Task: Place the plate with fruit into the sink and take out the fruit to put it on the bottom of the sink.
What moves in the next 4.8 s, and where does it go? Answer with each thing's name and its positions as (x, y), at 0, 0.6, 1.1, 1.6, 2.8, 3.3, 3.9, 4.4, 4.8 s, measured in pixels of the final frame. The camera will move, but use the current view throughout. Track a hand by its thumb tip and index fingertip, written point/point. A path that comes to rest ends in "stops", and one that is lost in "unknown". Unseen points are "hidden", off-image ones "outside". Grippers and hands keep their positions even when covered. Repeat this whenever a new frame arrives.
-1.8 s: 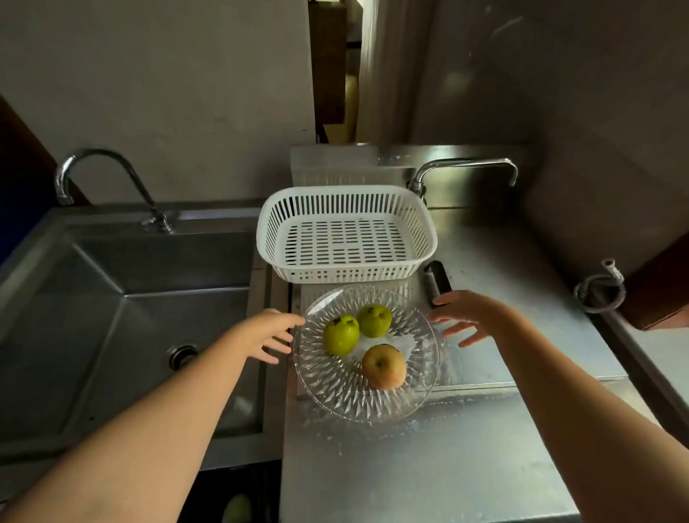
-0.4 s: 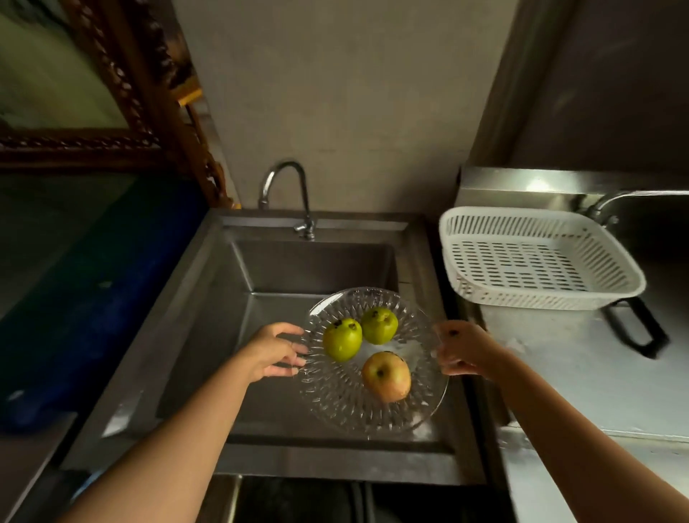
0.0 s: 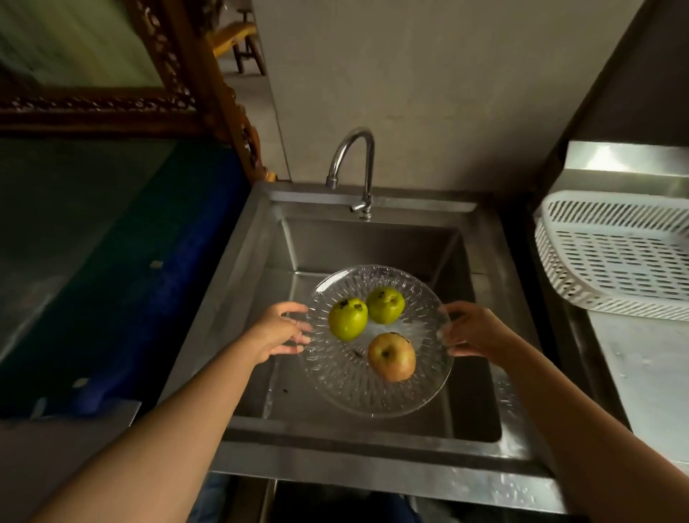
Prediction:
clear patterned glass plate: (376, 341) (361, 341) (350, 354) stops
red-yellow apple: (392, 357) (370, 355) (358, 369) (361, 371) (359, 365) (359, 365) (359, 365) (327, 300) (325, 301)
larger green lime: (348, 319) (342, 330) (335, 345) (338, 348) (312, 287) stops
smaller green lime: (385, 304) (367, 321) (356, 338) (359, 341) (333, 285) stops
left hand: (301, 341)/(309, 312) (313, 341)/(315, 325) (308, 355)/(308, 341) (313, 353)/(311, 340) (318, 291)/(307, 286) (320, 310)/(304, 294) (352, 365)/(348, 357) (321, 302)/(319, 300) (318, 305)/(313, 302)
right hand: (447, 340)/(436, 314) (408, 343)/(403, 326) (391, 357)/(388, 343) (393, 359)/(393, 345) (330, 289)/(335, 277) (359, 312)/(358, 298) (363, 370)/(367, 356) (330, 301)/(334, 296) (331, 303)/(338, 295)

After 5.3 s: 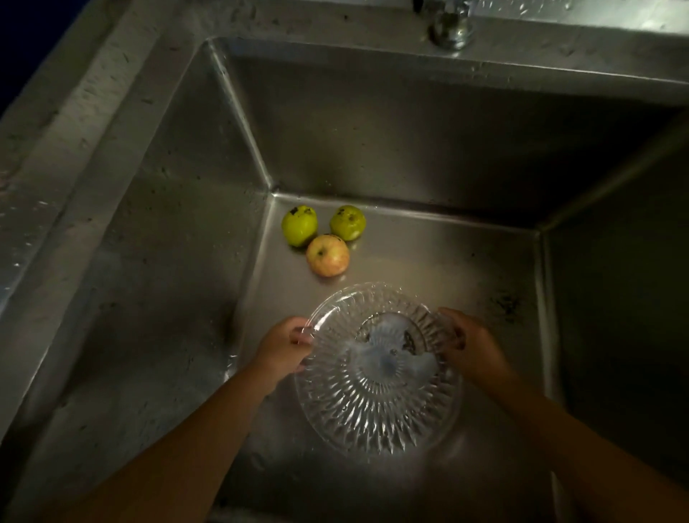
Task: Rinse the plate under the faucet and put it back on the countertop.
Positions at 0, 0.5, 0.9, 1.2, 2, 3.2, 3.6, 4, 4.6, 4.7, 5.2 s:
clear patterned glass plate: (378, 370) (384, 319) (373, 206) (327, 180) (331, 187) (282, 110) (381, 222) (375, 207) (402, 169) (415, 166) outside
chrome faucet handle: outside outside outside outside outside outside outside (438, 11) stops
left hand: (308, 346)/(315, 327) (290, 306)/(294, 261) (241, 226)/(238, 171) (199, 215)/(183, 160) (199, 126)/(207, 78) (107, 79)/(163, 41) (240, 229)/(255, 177) (240, 231)/(253, 182) (242, 230)/(239, 154) (239, 225)/(240, 147) (300, 189)/(305, 44)
right hand: (432, 341)/(429, 321) (469, 296)/(458, 254) (508, 83)/(498, 89) outside/(435, 29) (443, 225)/(420, 210) (455, 136)/(460, 101) outside (462, 73)/outside (568, 210)/(554, 154) (604, 220)/(574, 157) outside

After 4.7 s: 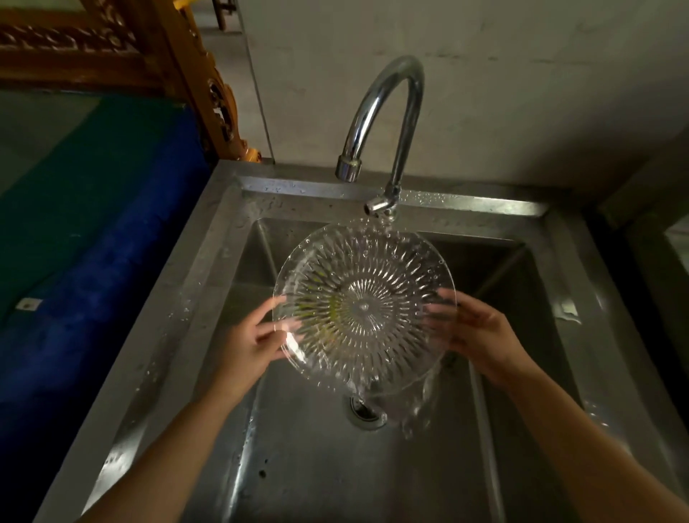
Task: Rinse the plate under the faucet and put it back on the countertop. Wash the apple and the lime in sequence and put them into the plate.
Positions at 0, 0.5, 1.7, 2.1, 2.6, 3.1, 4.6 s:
clear patterned glass plate: (365, 310) (423, 318) outside outside outside outside hidden
red-yellow apple: hidden hidden (345, 351) (345, 351) (345, 351) (345, 351) (331, 331)
left hand: (288, 330)/(290, 295) (326, 328)/(326, 281) outside outside outside outside (328, 340)/(322, 326)
right hand: (441, 325)/(436, 294) (519, 360)/(517, 315) outside outside outside outside (336, 340)/(334, 321)

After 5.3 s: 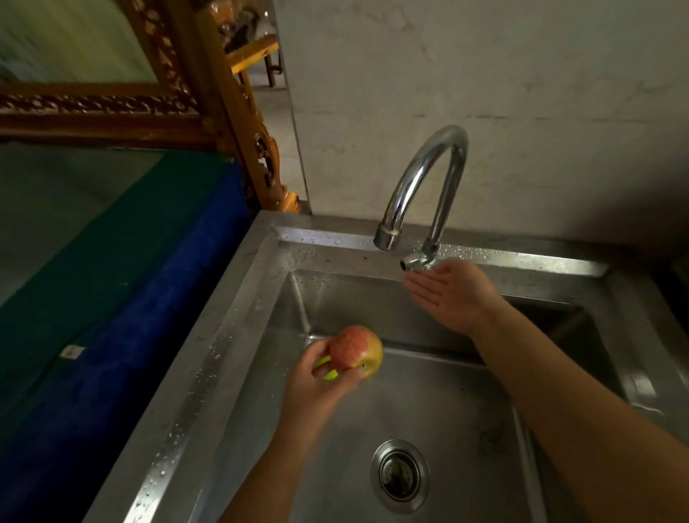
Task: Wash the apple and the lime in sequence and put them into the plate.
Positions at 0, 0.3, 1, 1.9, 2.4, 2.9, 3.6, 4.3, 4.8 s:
red-yellow apple: (356, 352) (363, 345) (377, 315) (373, 311) (361, 322) (373, 319) (606, 374) hidden outside
left hand: (369, 373)/(351, 341) (366, 354)/(361, 337) (357, 308)/(370, 292) (364, 306)/(364, 288) (342, 306)/(361, 318) (353, 296)/(380, 316) (580, 356)/(584, 334) unknown
right hand: (428, 267)/(408, 266) (395, 300)/(390, 273) (387, 297)/(370, 298) (396, 276)/(377, 322) (422, 268)/(414, 240) (426, 302)/(417, 274) (681, 427)/(640, 345) unknown

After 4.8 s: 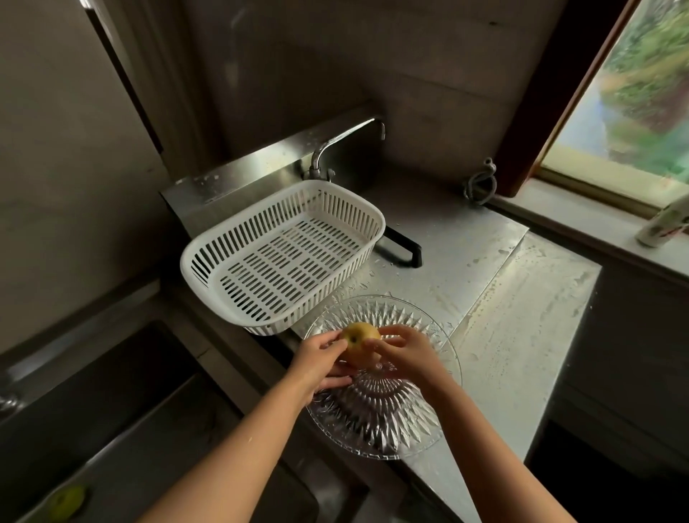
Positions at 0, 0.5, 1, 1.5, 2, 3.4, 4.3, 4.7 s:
left hand: (346, 342)/(344, 328) (318, 339)/(317, 318) (55, 486)/(51, 460) outside outside outside outside outside
right hand: (364, 346)/(373, 338) (352, 324)/(363, 303) (108, 431)/(108, 403) outside/(40, 518) outside outside outside outside

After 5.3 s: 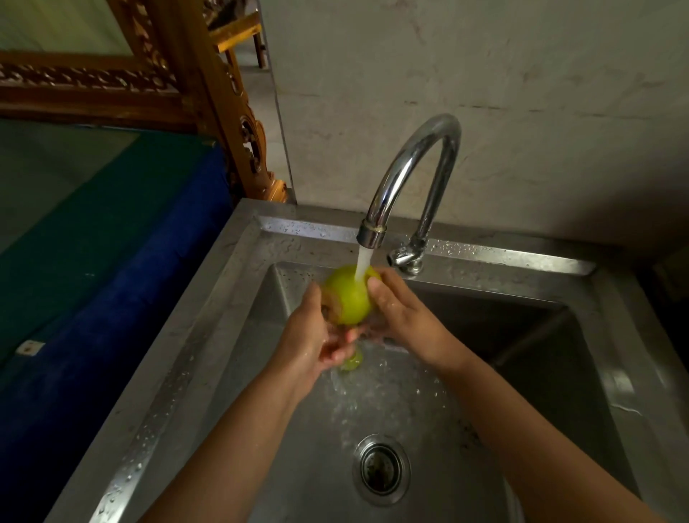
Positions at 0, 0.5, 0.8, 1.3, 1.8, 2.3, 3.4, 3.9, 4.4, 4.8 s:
larger green lime: (349, 294) (358, 298) (363, 301) (353, 316) (358, 320) outside hidden hidden hidden hidden
left hand: (315, 279)/(353, 309) (339, 287)/(355, 312) (360, 292)/(363, 276) (333, 304)/(365, 325) (334, 306)/(376, 329) (639, 393)/(627, 372) unknown
right hand: (368, 281)/(352, 280) (373, 271)/(352, 287) (380, 273)/(351, 291) (416, 263)/(401, 237) (402, 317)/(400, 268) (678, 490)/outside unknown

